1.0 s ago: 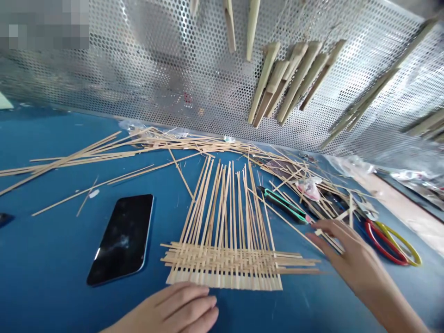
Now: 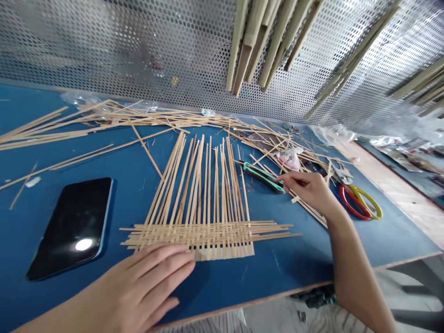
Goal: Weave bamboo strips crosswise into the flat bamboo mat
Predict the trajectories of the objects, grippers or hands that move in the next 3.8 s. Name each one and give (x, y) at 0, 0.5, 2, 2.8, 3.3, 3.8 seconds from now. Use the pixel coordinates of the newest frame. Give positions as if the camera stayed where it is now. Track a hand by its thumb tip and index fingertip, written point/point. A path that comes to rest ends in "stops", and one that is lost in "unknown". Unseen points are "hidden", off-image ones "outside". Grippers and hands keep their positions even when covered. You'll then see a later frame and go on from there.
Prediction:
thin flat bamboo strip: (267, 174) (272, 179) (235, 200) stops
left hand: (178, 295)/(196, 268) (218, 212)/(226, 208) (240, 283)/(258, 258) (239, 298)/(261, 262) (237, 306)/(261, 268) (227, 229)/(241, 219)
right hand: (281, 181)/(275, 184) (295, 182)/(295, 188) (259, 219)/(265, 211) stops

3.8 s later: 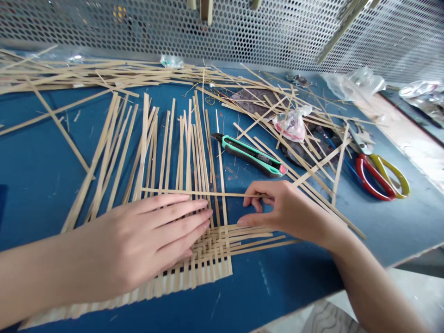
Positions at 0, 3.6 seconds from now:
left hand: (185, 250)/(209, 231) (235, 199)/(231, 209)
right hand: (237, 223)/(247, 210) (248, 226)/(250, 216)

